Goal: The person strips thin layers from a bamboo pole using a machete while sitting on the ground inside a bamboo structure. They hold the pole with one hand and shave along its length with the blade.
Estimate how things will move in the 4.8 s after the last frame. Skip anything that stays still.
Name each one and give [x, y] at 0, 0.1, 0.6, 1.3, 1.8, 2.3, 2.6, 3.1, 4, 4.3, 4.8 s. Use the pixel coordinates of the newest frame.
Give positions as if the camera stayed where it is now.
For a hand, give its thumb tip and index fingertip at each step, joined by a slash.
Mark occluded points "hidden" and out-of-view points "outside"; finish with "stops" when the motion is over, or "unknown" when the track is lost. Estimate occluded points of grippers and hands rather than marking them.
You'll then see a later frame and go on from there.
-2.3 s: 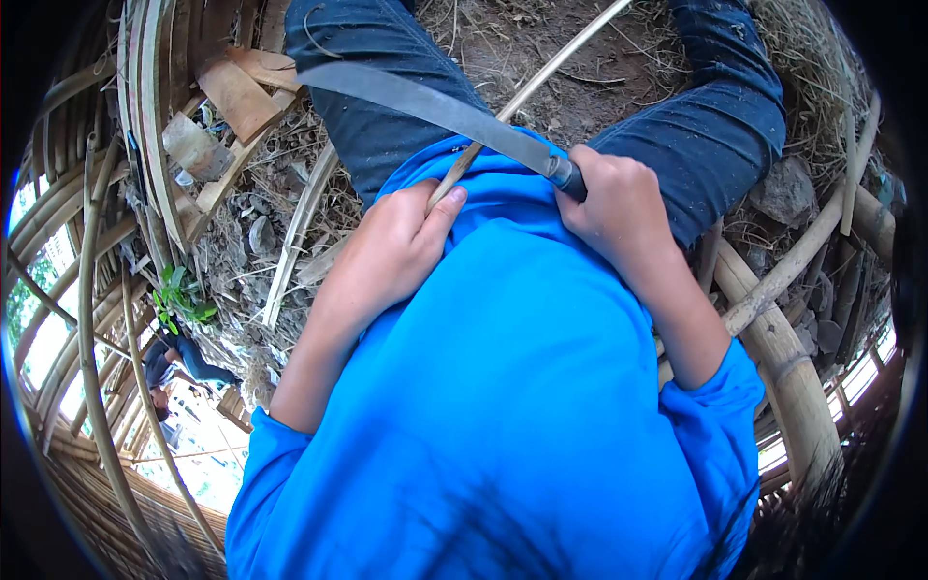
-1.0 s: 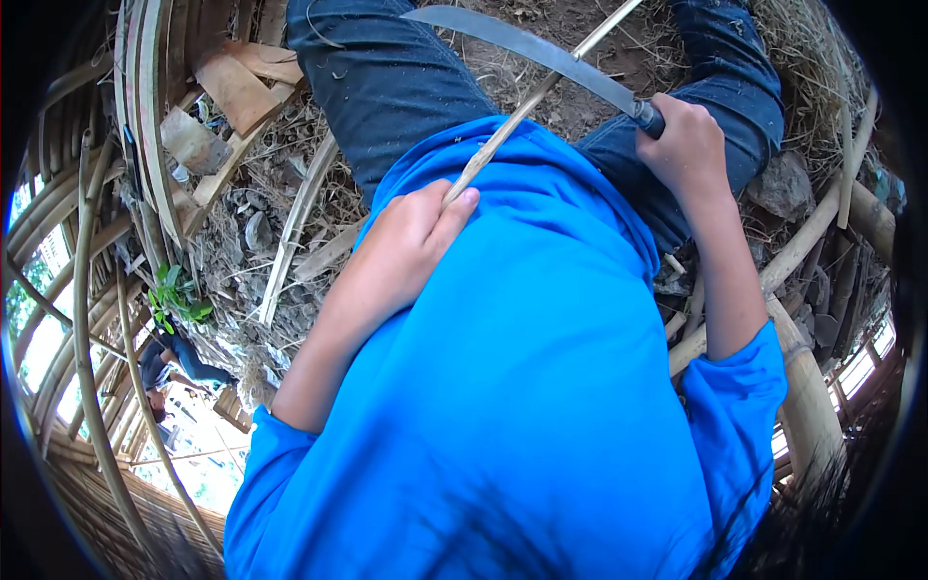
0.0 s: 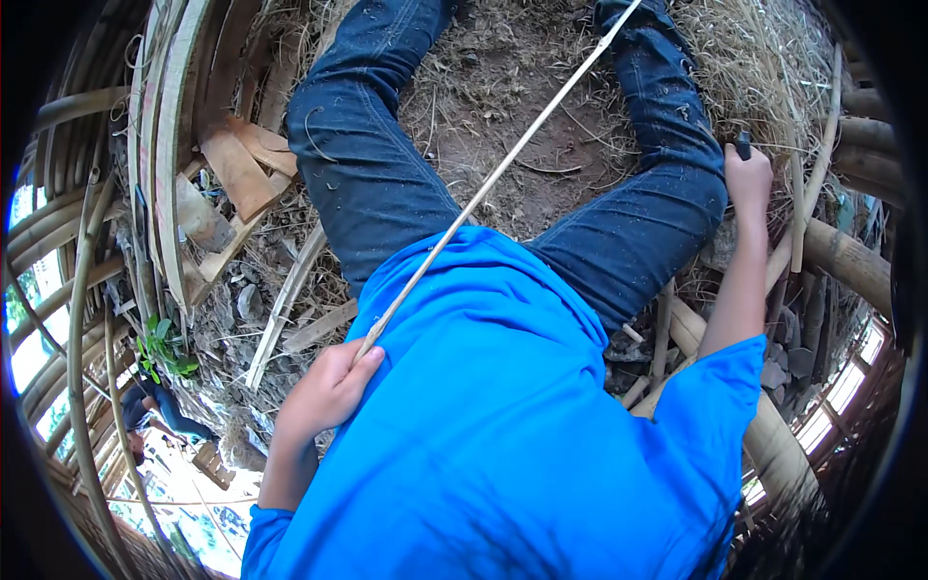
machete with a dark handle: [744, 139] [716, 137] [628, 175] [511, 139] [749, 106] [586, 81] [748, 109] [598, 38] [636, 86] [616, 71] [574, 58]
long thin bamboo strip: [500, 170] [488, 166] [446, 124] [618, 136] [558, 139] [606, 95] [613, 145] [591, 92] [563, 187] [570, 156] [574, 120]
left hand: [376, 347]/[369, 362] [360, 348]/[354, 364] [340, 315]/[336, 337] [490, 254]/[436, 255] [446, 258]/[408, 261] [487, 209]/[438, 212] [487, 248]/[444, 246] [492, 194]/[458, 195] [364, 129]/[370, 114] [252, 85]/[248, 78] [270, 106]/[274, 102]
right hand: [732, 140]/[735, 152] [703, 132]/[707, 144] [597, 173]/[610, 192] [622, 188]/[629, 213] [751, 163]/[750, 173] [663, 158]/[663, 171] [739, 146]/[736, 161] [572, 153]/[576, 164] [560, 171]/[556, 174] [546, 164]/[543, 172] [521, 153]/[520, 165]

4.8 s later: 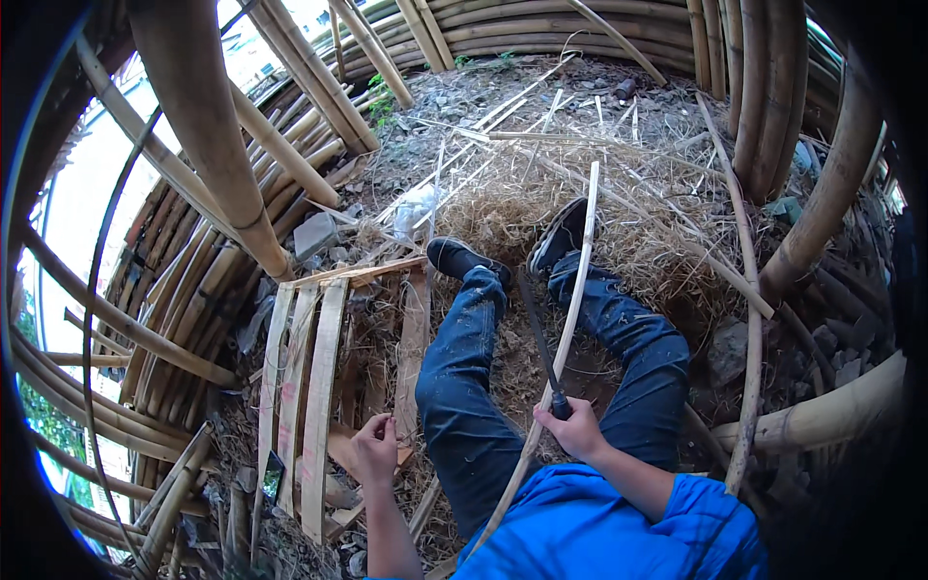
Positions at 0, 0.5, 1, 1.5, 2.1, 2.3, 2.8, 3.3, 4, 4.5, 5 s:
machete with a dark handle: [541, 345] [535, 348] [542, 343] [539, 339] [514, 333] [506, 322] [496, 334] [496, 326] [498, 353] [501, 372] [587, 275]
long thin bamboo strip: [555, 377] [559, 366] [560, 366] [557, 363] [533, 358] [527, 342] [529, 306] [526, 321] [544, 345] [542, 329] [541, 329]
left hand: [389, 413]/[390, 411] [399, 406]/[397, 410] [389, 411]/[392, 417] [416, 429]/[412, 429] [412, 430]/[393, 420] [427, 407]/[413, 394] [504, 417]/[516, 423] [501, 451]/[508, 419] [501, 460]/[501, 477] [502, 443]/[503, 455] [500, 461]/[500, 469]
right hand: [536, 408]/[540, 414] [535, 412]/[535, 411] [538, 407]/[540, 408] [527, 405]/[528, 402] [512, 397]/[513, 396] [505, 384]/[504, 382] [502, 393]/[500, 385] [505, 400]/[501, 389] [535, 386]/[544, 387] [576, 369]/[581, 364] [625, 316]/[631, 315]

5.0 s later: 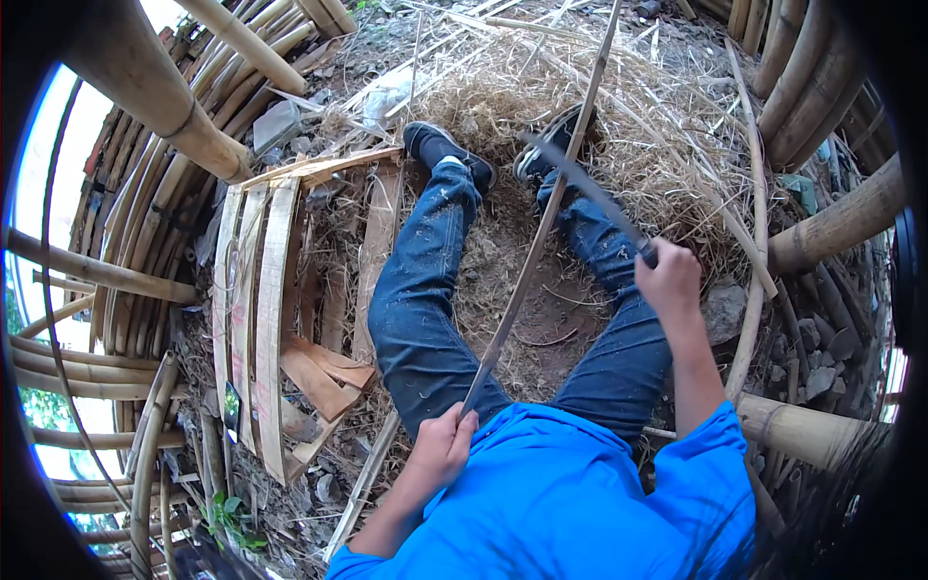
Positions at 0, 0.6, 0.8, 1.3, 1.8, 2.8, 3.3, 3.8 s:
machete with a dark handle: [594, 196] [587, 159] [559, 207] [601, 177] [556, 244] [599, 197] [634, 187] [589, 239]
long thin bamboo strip: [534, 254] [543, 253] [548, 254] [546, 259] [548, 262] [560, 261] [569, 267] hidden
right hand: [633, 256]/[640, 255] [616, 229]/[634, 235] [615, 259]/[621, 253] [623, 261]/[624, 274] [608, 286]/[610, 288] [616, 275]/[616, 294] [640, 262]/[639, 288] [635, 281]/[635, 306]

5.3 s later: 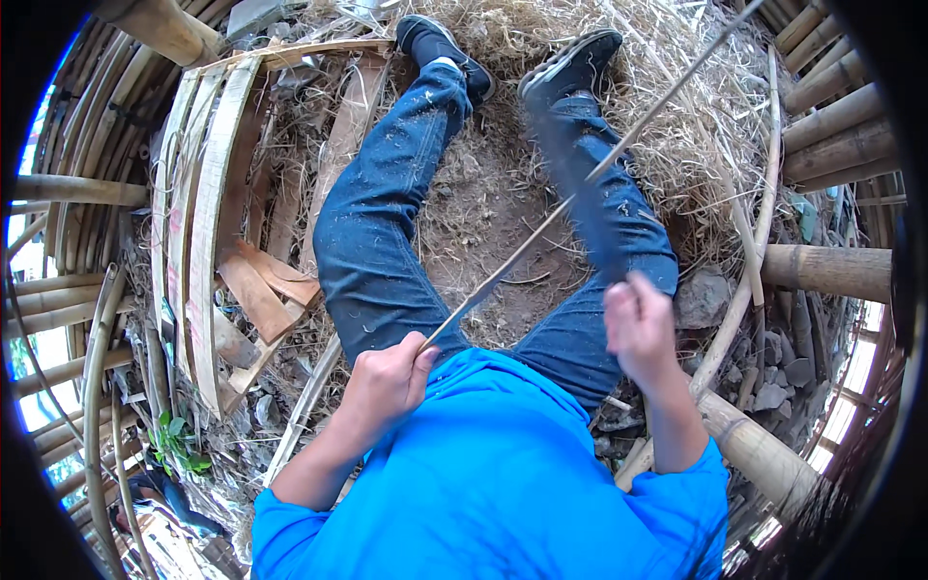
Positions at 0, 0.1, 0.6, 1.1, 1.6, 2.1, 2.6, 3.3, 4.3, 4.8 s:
machete with a dark handle: [583, 196] [564, 202] [533, 217] [485, 266] [580, 178] [518, 229] [673, 136] [506, 245] [486, 272] [696, 173]
long thin bamboo strip: [554, 216] [549, 218] [572, 235] [565, 233] [557, 222] [559, 215] [540, 203] [555, 231] [535, 233] [529, 239]
left hand: [432, 348]/[418, 357] [431, 346]/[416, 356] [453, 356]/[438, 366] [443, 363]/[432, 373] [438, 360]/[430, 370] [445, 348]/[439, 354] [418, 358]/[413, 366] [439, 361]/[431, 366] [432, 379]/[425, 385] [408, 400]/[401, 407]
right hand: [614, 284]/[609, 298] [619, 276]/[614, 293] [599, 283]/[616, 263] [584, 306]/[604, 285] [623, 264]/[645, 252] [615, 265]/[631, 246] [688, 196]/[699, 204] [578, 289]/[599, 280] [563, 301]/[588, 287] [704, 211]/[715, 226]

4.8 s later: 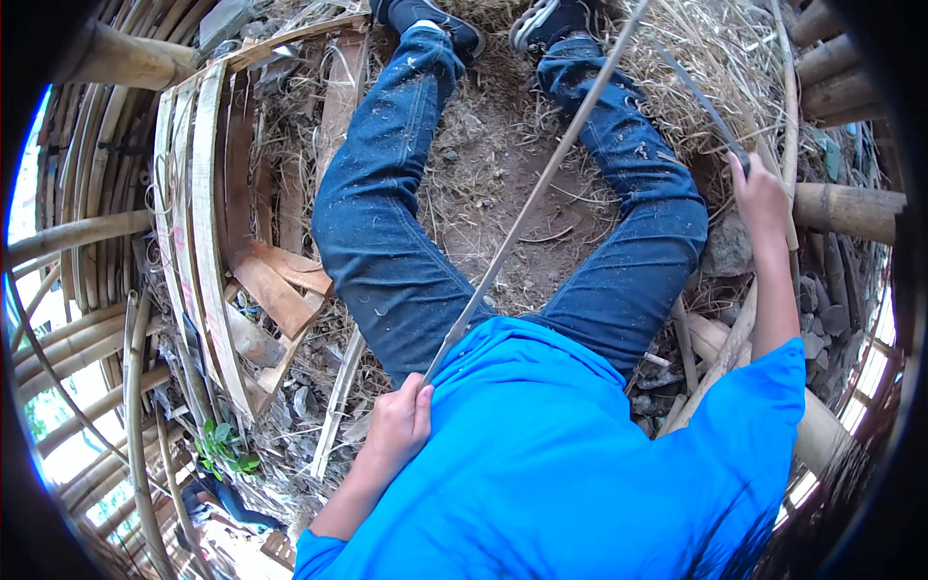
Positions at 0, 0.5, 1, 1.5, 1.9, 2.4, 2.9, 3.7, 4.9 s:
machete with a dark handle: [706, 107] [677, 149] [655, 121] [647, 173] [592, 197] [618, 210] [575, 240] [595, 241] [577, 159]
long thin bamboo strip: [536, 196] [465, 157] [579, 178] [596, 215] [588, 222] [604, 246] [609, 228] [612, 249] [585, 197]
left hand: [429, 382]/[424, 390] [419, 343]/[421, 352] [480, 341]/[466, 340] [476, 359]/[469, 351] [466, 378]/[438, 373] [472, 392]/[440, 387] [466, 398]/[436, 397] [473, 394]/[444, 396] [455, 357]/[441, 372]
right hand: [721, 148]/[734, 164] [649, 195]/[647, 205] [569, 209]/[589, 213] [554, 260]/[580, 268] [524, 300]/[555, 314] [543, 317]/[569, 331] [525, 355]/[554, 357] [543, 349]/[565, 355] [547, 272]/[562, 280]

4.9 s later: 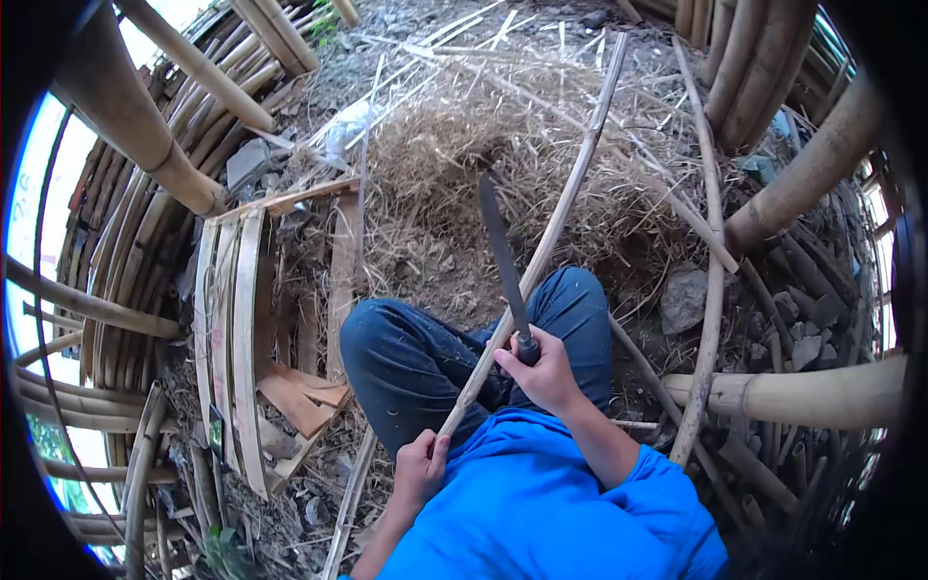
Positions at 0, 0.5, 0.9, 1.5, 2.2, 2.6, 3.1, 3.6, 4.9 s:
machete with a dark handle: [505, 265] [528, 281] [529, 296] [604, 265] [450, 272] [354, 292] [290, 331] [308, 345] [349, 321]
long thin bamboo strip: [522, 293] [540, 262] [565, 250] [600, 268] [490, 297] [397, 313] [344, 366] [369, 302] [348, 283]
left hand: [446, 433]/[437, 449] [450, 408]/[438, 421] [463, 396]/[452, 408] [479, 404]/[462, 411] [434, 441]/[428, 451] [420, 477]/[421, 482] [325, 465]/[307, 439] [362, 364]/[370, 346] [367, 342]/[365, 353]
right hand: [499, 349]/[512, 354] [570, 303]/[582, 310] [596, 302]/[607, 308] [617, 312]/[624, 318] [485, 351]/[481, 320] [394, 384]/[397, 369] [357, 440]/[362, 424] [372, 417]/[383, 400] [406, 270]/[419, 265]

